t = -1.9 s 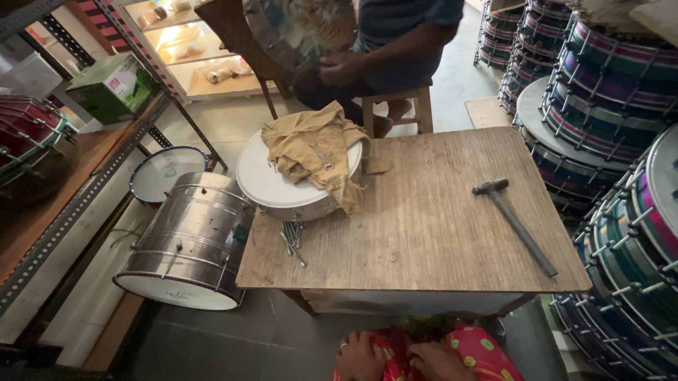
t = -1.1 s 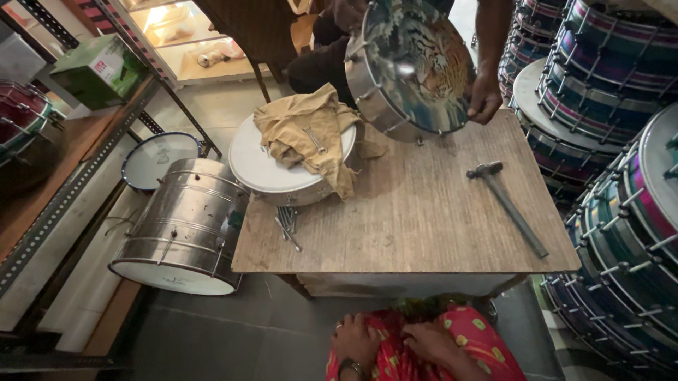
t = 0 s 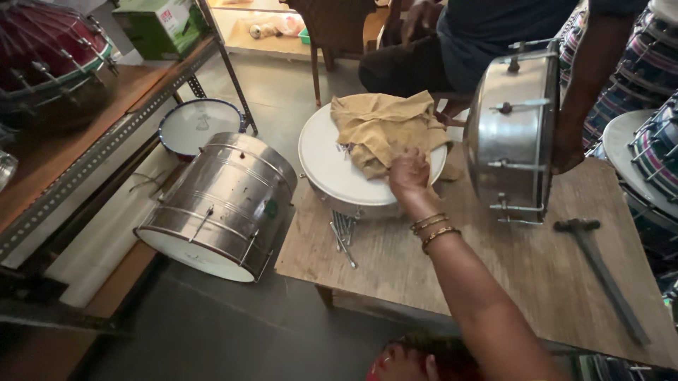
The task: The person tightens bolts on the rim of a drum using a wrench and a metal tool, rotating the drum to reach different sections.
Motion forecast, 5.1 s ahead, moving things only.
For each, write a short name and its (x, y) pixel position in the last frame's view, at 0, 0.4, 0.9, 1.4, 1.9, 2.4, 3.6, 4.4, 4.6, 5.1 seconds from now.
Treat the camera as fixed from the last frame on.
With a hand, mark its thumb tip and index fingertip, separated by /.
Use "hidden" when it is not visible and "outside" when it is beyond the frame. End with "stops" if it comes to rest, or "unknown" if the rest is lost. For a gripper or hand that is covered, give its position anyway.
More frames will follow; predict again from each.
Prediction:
steel drum with tiger-print head: (514, 132) (514, 132) (514, 132) (503, 143) (519, 173) (530, 194) (593, 308) (522, 254) (521, 262) (516, 271)
small metal wrench: hidden hidden (545, 340) (536, 334) (538, 337) (556, 346) outside (637, 187) outside outside
left hand: (430, 359)/(408, 357) (424, 362)/(408, 361) (474, 251)/(469, 232) (483, 86)/(478, 77) (447, 149)/(440, 143) (482, 254)/(473, 252) outside/(653, 332) (572, 176)/(563, 145) (554, 194)/(541, 168) (550, 210)/(539, 181)
right hand: (398, 160)/(399, 149) (402, 223)/(405, 224) (536, 345)/(529, 342) (529, 334)/(526, 334) (529, 339)/(526, 336) (544, 347)/(538, 347) outside (618, 190)/(614, 183) outside/(657, 196) (673, 214)/(663, 212)

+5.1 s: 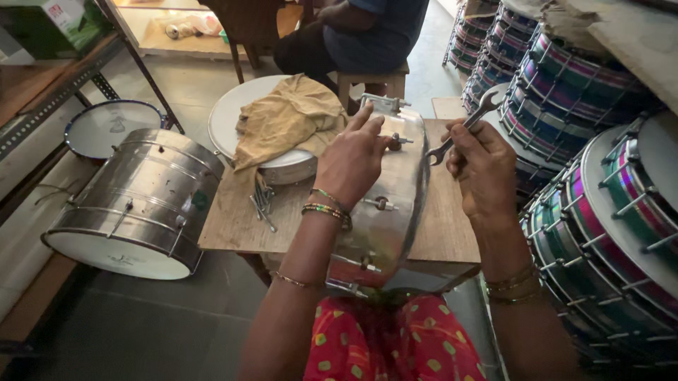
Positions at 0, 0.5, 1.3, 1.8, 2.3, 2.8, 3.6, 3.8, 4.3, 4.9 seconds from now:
steel drum with tiger-print head: (379, 196) (361, 199) (371, 201) (380, 203) (387, 200) (387, 184) (388, 193) stops
small metal wrench: (466, 125) (429, 138) (431, 116) (415, 121) (414, 119) (419, 118) (443, 109) (425, 114) (425, 131) (443, 126)
left hand: (385, 139)/(380, 120) (355, 142)/(352, 123) (368, 150)/(364, 131) (381, 155)/(377, 138) (389, 151)/(376, 145) (389, 127)/(373, 122) (388, 149)/(372, 147) (387, 150)/(370, 149) (392, 154)/(377, 148) (389, 145)/(375, 140)
right hand: (458, 129)/(455, 130) (428, 150)/(420, 136) (431, 88)/(432, 83) (419, 82)/(416, 70) (413, 81)/(412, 78) (421, 108)/(424, 105) (459, 69)/(453, 58) (431, 75)/(423, 69) (430, 99)/(430, 87) (478, 84)/(478, 76)

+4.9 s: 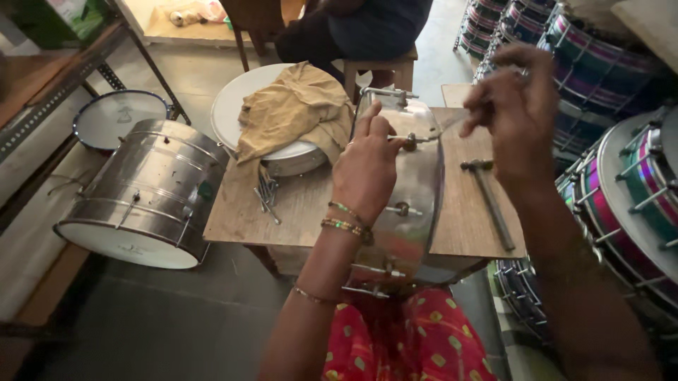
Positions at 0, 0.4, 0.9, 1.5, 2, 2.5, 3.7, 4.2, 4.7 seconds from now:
steel drum with tiger-print head: (394, 193) (400, 191) (400, 184) (404, 189) (396, 189) (401, 191) (399, 183) (399, 180) (397, 176)
small metal wrench: (458, 121) (435, 108) (428, 143) (446, 110) (431, 163) (450, 106) (435, 159) (423, 160) (430, 186)
left hand: (400, 140)/(385, 135) (404, 145)/(387, 139) (405, 129)/(389, 126) (409, 147)/(391, 142) (398, 135)/(383, 132) (405, 147)/(387, 142) (399, 126)/(383, 118) (399, 123)/(383, 116) (400, 120)/(387, 115)
right hand: (497, 75)/(497, 66) (438, 63)/(427, 64) (424, 174)/(432, 174) (452, 70)/(442, 66) (439, 191)/(439, 202) (459, 66)/(451, 60) (437, 125)/(428, 119) (419, 125)/(411, 122) (439, 181)/(434, 189)

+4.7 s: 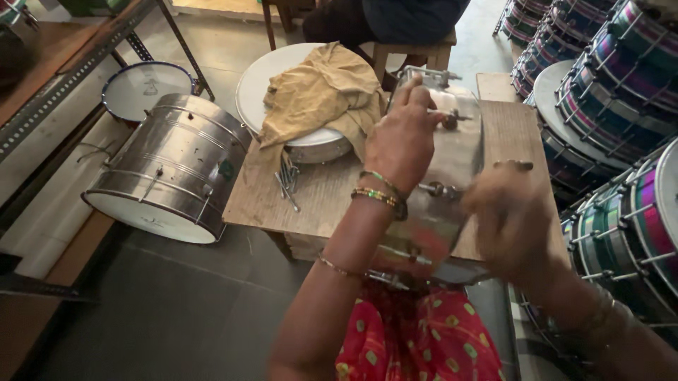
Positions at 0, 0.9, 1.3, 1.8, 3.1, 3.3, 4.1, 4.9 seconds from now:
small metal wrench: (468, 194) (469, 155) (448, 206) (489, 146) (493, 147) (490, 155) (483, 144) (504, 138)
left hand: (439, 116)/(425, 110) (443, 116)/(429, 107) (434, 100)/(417, 91) (446, 105)/(433, 92) (446, 104)/(432, 91) (442, 104)/(426, 94) (445, 110)/(430, 100) (444, 108)/(429, 99)
right hand: (479, 189)/(473, 199) (468, 121)/(460, 113) (438, 253)/(438, 256) (506, 104)/(502, 95) (512, 102)/(507, 95) (489, 132)/(490, 128) (498, 102)/(492, 94) (514, 93)/(505, 93)

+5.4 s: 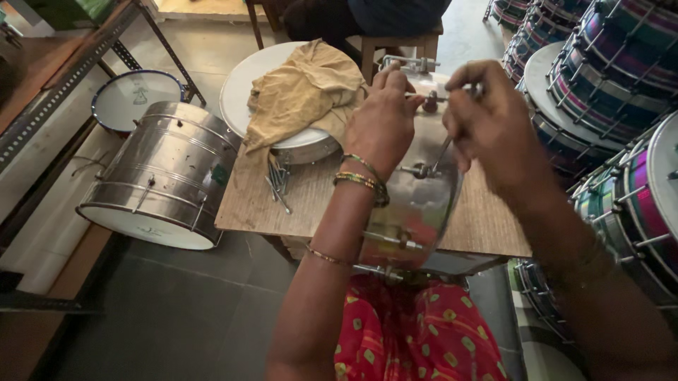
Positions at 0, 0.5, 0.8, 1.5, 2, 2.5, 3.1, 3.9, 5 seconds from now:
steel drum with tiger-print head: (413, 169) (407, 167) (409, 166) (410, 166) (410, 161) (409, 149) (402, 148) (410, 144) (408, 151)
small metal wrench: (451, 135) (493, 147) (446, 131) (459, 138) (484, 209) (439, 175) (440, 191) (465, 163) (428, 166)
left hand: (419, 98)/(404, 90) (411, 95)/(395, 88) (412, 95)/(397, 86) (415, 90)/(401, 83) (413, 81)/(398, 75) (408, 67)/(391, 57) (396, 66)/(383, 61) (408, 58)/(393, 54) (412, 55)/(393, 39)
right hand: (453, 98)/(450, 96) (513, 131)/(525, 121) (449, 92)/(444, 87) (472, 99)/(473, 87) (480, 221)/(479, 230) (438, 149)/(434, 142) (439, 179)/(447, 172) (477, 134)/(481, 115) (418, 139)/(415, 134)

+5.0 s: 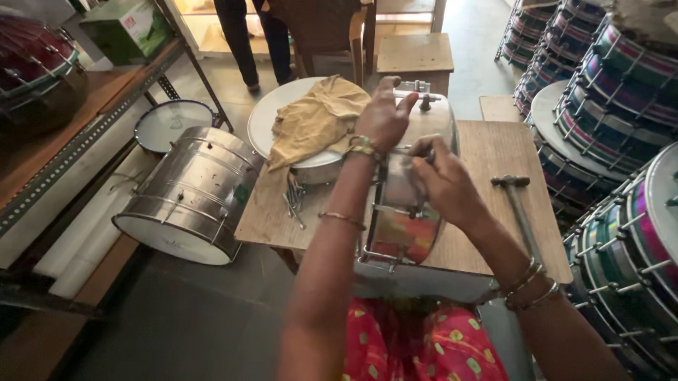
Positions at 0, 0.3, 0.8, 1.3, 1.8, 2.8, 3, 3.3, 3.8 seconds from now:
steel drum with tiger-print head: (411, 175) (409, 180) (396, 187) (396, 205) (398, 212) (411, 207) (412, 208) (414, 204) (417, 206)
small metal wrench: (425, 185) (414, 192) (398, 208) (404, 219) (414, 180) (435, 179) (440, 185) (427, 226) (444, 174)
left hand: (413, 93)/(399, 80) (393, 175)/(376, 146) (383, 238)/(373, 224) (386, 252)/(372, 240) (376, 208)/(378, 202) (393, 203)/(393, 202) (397, 205)/(396, 203) (397, 192)/(396, 190) (403, 197)/(402, 194)
right hand: (416, 162)/(413, 158) (404, 170)/(402, 162) (389, 187)/(386, 179) (390, 196)/(386, 188) (401, 148)/(400, 143) (432, 143)/(426, 142) (431, 158)/(433, 153) (415, 270)/(422, 267) (443, 139)/(437, 140)

